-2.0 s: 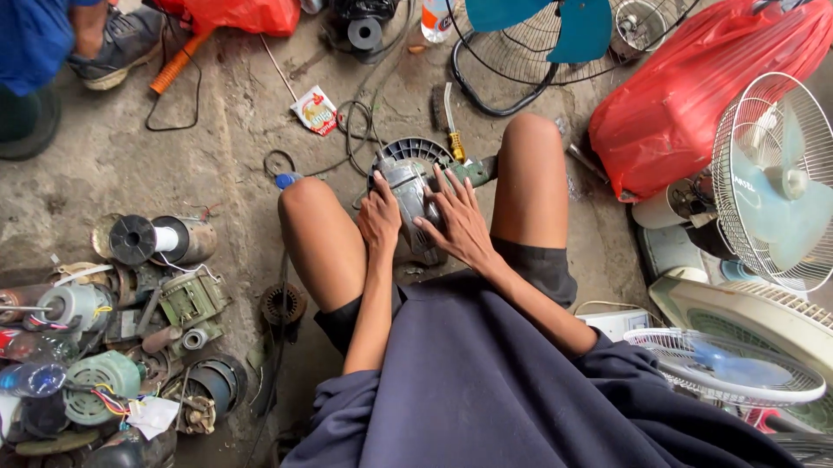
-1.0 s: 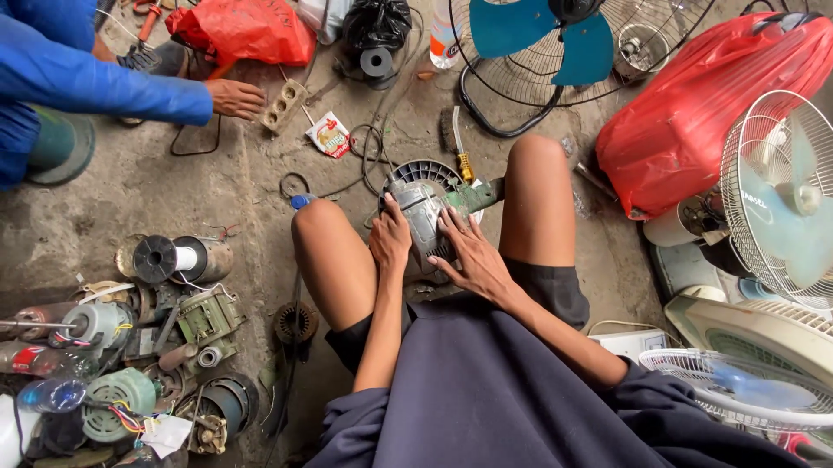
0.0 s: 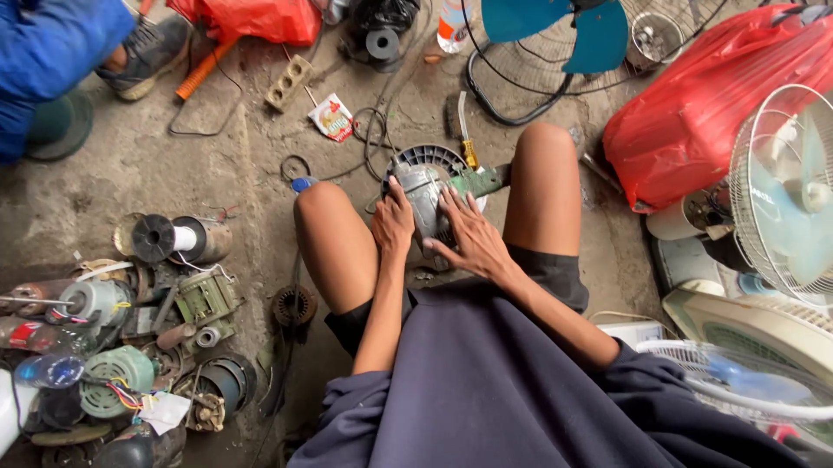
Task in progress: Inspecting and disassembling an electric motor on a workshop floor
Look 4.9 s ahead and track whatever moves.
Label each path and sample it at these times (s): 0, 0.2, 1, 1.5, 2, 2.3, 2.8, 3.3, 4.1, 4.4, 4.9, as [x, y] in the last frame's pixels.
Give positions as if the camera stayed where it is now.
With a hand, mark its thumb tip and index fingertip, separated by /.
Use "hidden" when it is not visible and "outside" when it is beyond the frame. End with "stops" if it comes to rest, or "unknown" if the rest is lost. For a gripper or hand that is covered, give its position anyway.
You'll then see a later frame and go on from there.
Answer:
silver motor housing with green handle: [427, 205] [422, 204] [419, 200] [419, 204] [410, 197] [414, 206] stops
left hand: [396, 198]/[389, 189] [392, 190]/[391, 198] [427, 185]/[397, 211] [424, 186]/[393, 210] [410, 183]/[383, 216] [405, 189]/[386, 221] [404, 200]/[382, 230] [403, 198]/[386, 224] [424, 201]/[387, 220] [410, 194]/[388, 222] [405, 193]/[392, 223]
right hand: [424, 247]/[440, 202] [422, 248]/[437, 204] [419, 234]/[433, 192] [423, 240]/[436, 197] [414, 243]/[427, 194] [413, 253]/[426, 204] [404, 248]/[422, 197] [415, 258]/[429, 210] [412, 236]/[426, 199] [413, 243]/[427, 201] [413, 258]/[421, 212]

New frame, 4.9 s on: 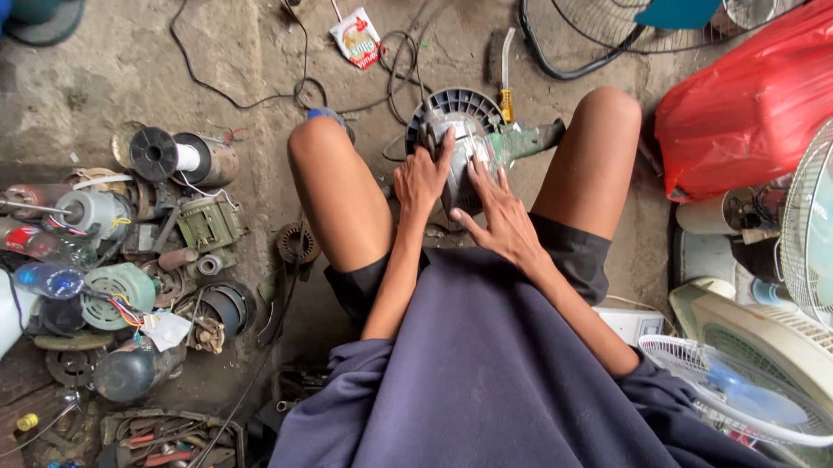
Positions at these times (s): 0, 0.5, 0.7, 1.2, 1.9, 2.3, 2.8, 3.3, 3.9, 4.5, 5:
right hand: [449, 208]/[466, 159] [440, 199]/[465, 146] [449, 212]/[470, 160] [441, 198]/[462, 147] [450, 197]/[472, 155] [452, 198]/[471, 152] [459, 213]/[476, 167] [458, 209]/[474, 165] [461, 195]/[477, 158] [461, 203]/[475, 167] [457, 204]/[472, 161]

